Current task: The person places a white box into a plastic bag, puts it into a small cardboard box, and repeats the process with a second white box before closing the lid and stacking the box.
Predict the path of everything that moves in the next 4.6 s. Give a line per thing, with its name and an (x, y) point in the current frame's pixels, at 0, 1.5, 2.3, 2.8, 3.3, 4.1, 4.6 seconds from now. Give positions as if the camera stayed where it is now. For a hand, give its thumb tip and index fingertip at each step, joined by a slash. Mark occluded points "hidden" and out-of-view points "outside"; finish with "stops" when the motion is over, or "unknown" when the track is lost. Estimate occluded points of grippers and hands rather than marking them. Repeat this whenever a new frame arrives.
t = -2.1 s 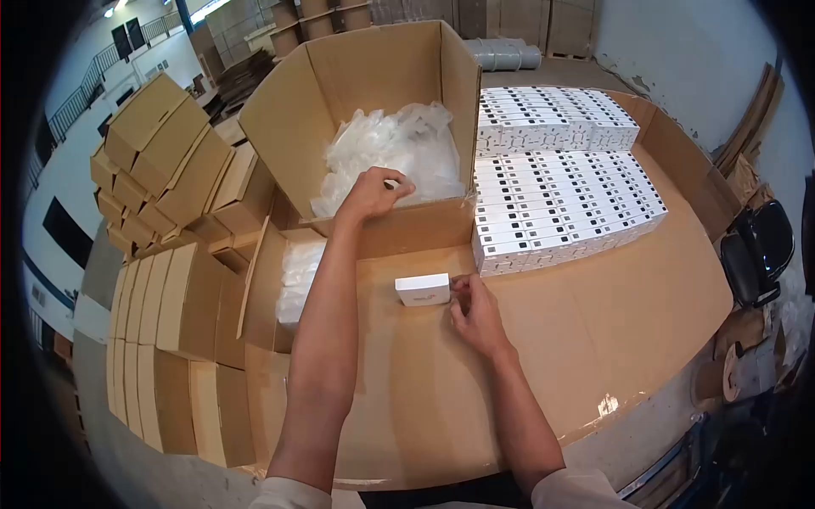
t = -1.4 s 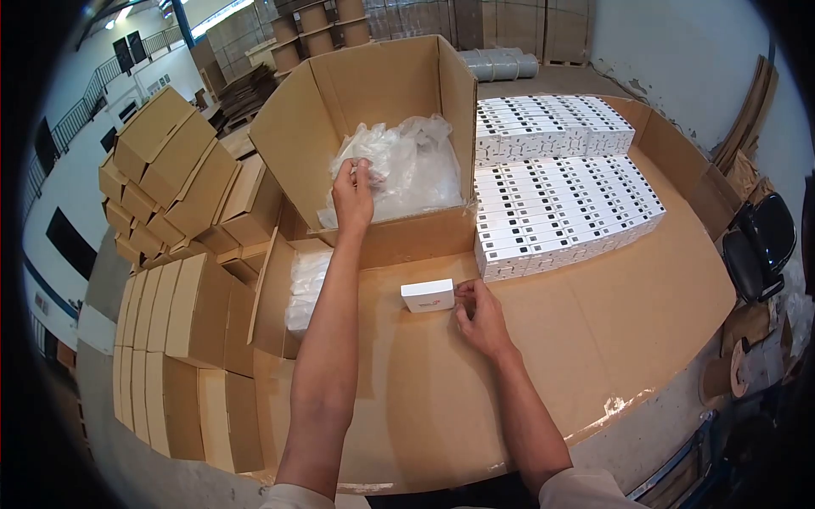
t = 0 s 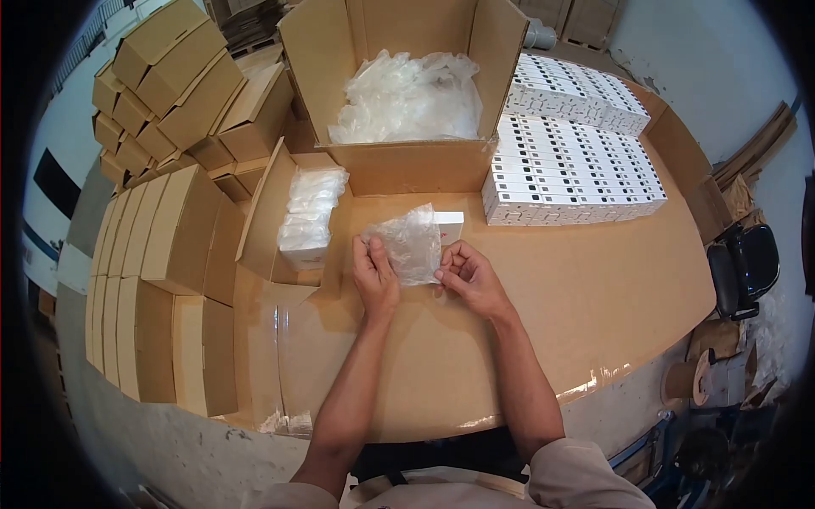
clear plastic bag: (406, 246) (471, 256) (436, 264) (428, 266) (435, 263) (430, 277) (432, 278)
left hand: (375, 236)/(378, 252) (436, 273)/(436, 260) (414, 243)/(417, 257) (394, 237)/(397, 253) (408, 243)/(403, 257) (438, 268)/(424, 254) (439, 272)/(427, 259)
right hand: (434, 273)/(444, 264) (507, 232)/(493, 242) (464, 244)/(458, 255) (455, 243)/(447, 262) (466, 242)/(457, 256) (448, 257)/(455, 242) (448, 258)/(457, 244)

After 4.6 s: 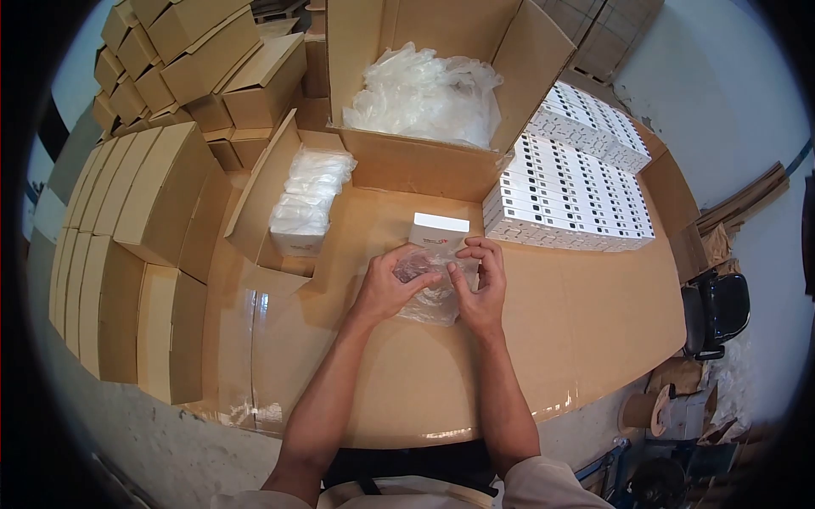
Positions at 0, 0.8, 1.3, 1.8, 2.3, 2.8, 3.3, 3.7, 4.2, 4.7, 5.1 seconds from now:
small white box with red logo: (439, 230) (439, 230) (439, 230) (439, 230) (439, 230) (439, 232) (443, 227) (481, 210) (460, 225) (459, 233) (456, 242)
left hand: (438, 279)/(427, 264) (424, 276)/(419, 260) (436, 285)/(432, 268) (436, 291)/(428, 272) (441, 296)/(429, 275) (436, 290)/(427, 272) (438, 293)/(429, 273) (439, 297)/(430, 276) (436, 296)/(427, 274) stops
right hand: (449, 266)/(461, 253) (445, 282)/(449, 275) (433, 285)/(435, 276) (435, 274)/(438, 263) (486, 238)/(482, 233) (454, 249)/(458, 224) (460, 240)/(466, 220) (496, 235)/(507, 228) (487, 241)/(497, 234) stops

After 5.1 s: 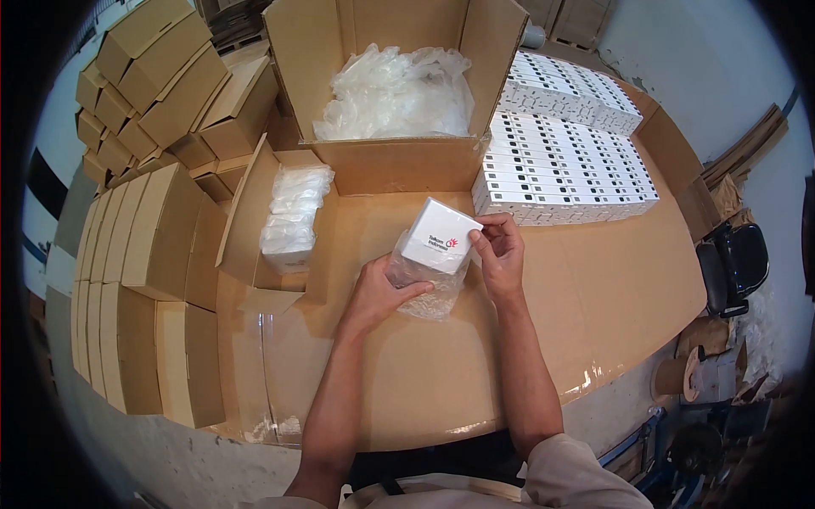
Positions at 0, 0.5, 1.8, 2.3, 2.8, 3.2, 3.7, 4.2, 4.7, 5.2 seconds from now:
small white box with red logo: (442, 235) (434, 240) (422, 258) (423, 275) (420, 268) stops
clear plastic bag: (427, 275) (423, 272) (420, 266) (422, 266) (420, 260) stops
left hand: (429, 288)/(418, 266) (417, 259)/(414, 250) (381, 236)/(401, 233) (382, 237)/(405, 231) (368, 237)/(393, 224) (411, 256)/(408, 243) (407, 252)/(402, 250) stops
right hand: (471, 231)/(477, 221) (461, 235)/(467, 227) (441, 255)/(443, 235) (446, 252)/(447, 250) (433, 266)/(434, 234) (434, 263)/(432, 251) (440, 257)/(444, 259) (443, 253)/(457, 259) (446, 274)/(438, 260) (434, 271)/(426, 251)

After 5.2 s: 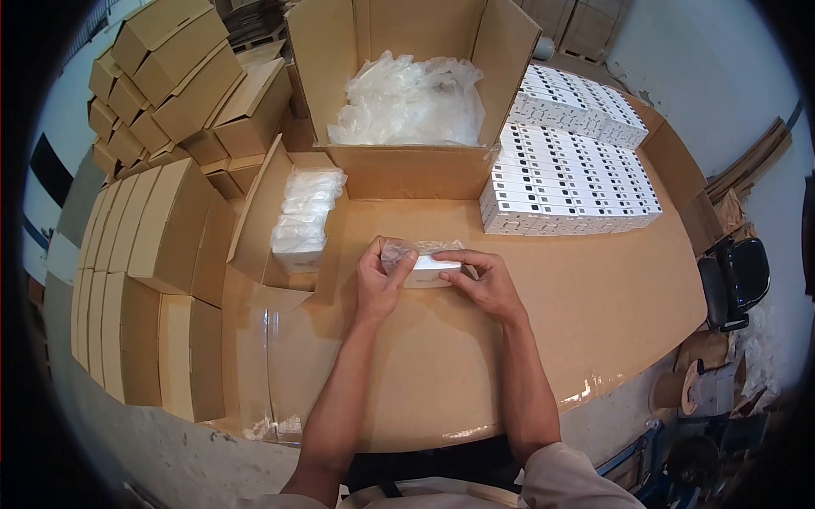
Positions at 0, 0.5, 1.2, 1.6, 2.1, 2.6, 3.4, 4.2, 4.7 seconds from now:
small white box with red logo: (432, 268) (433, 269) (437, 266) (436, 264) (436, 264) (430, 244) (303, 247) (289, 264) (291, 266)
clear plastic bag: (428, 265) (429, 267) (436, 266) (435, 264) (435, 264) (427, 244) (300, 246) (288, 263) (290, 265)
left hand: (414, 253)/(405, 253) (414, 253)/(401, 246) (427, 268)/(426, 245) (427, 269)/(421, 245) (426, 269)/(417, 242) (409, 329)/(387, 288) (387, 386)/(378, 355) stops
right hand: (442, 276)/(435, 257) (442, 277)/(440, 260) (449, 273)/(447, 257) (449, 271)/(449, 246) (448, 273)/(447, 253) (456, 259)/(462, 240) (330, 261)/(325, 243) (303, 264)/(296, 253) (305, 263)/(304, 259)

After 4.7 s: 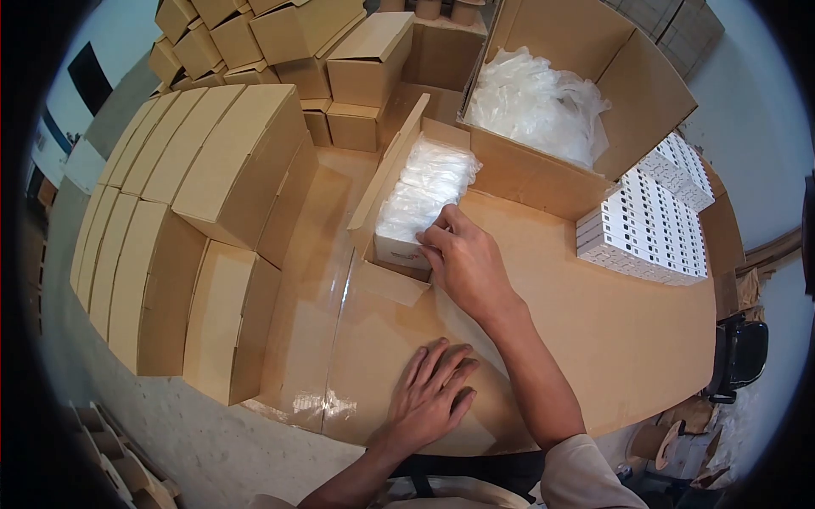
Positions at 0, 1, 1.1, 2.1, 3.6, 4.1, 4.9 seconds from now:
small white box with red logo: hidden hidden hidden (637, 145) (648, 212) (582, 262) (544, 237)
left hand: (473, 393)/(473, 366) (533, 285)/(533, 252) (536, 276)/(535, 244) unknown
right hand: (428, 250)/(427, 244) (634, 210)/(635, 191) (641, 196)/(643, 176) (634, 161)/(636, 141) (653, 218)/(662, 205) (588, 266)/(597, 251) (555, 263)/(559, 259)

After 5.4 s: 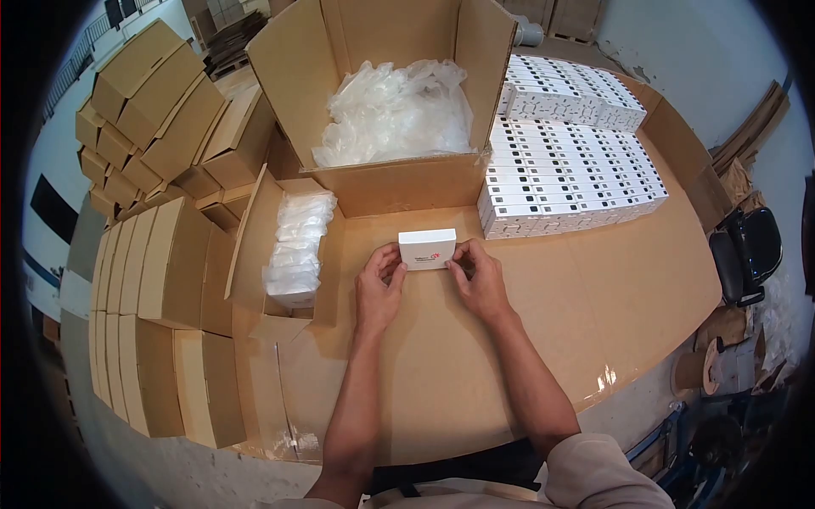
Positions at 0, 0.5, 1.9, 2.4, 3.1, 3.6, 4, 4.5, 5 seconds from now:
clear plastic bag: hidden hidden (418, 131) (403, 109) (374, 114) (436, 311) (440, 298) (450, 285) (448, 295)
left hand: (402, 266)/(398, 246) (404, 269)/(398, 249) (437, 125)/(428, 145) (380, 84)/(409, 108) (324, 94)/(368, 98) (405, 270)/(412, 292) (414, 264)/(413, 292) (434, 276)/(430, 277) (422, 273)/(422, 280)
right hand: (450, 263)/(460, 258) (450, 266)/(462, 259) (462, 267)/(463, 249) (461, 269)/(463, 249) (462, 267)/(464, 246) (467, 277)/(463, 275) (452, 285)/(461, 288) (472, 275)/(481, 274) (485, 275)/(491, 280)

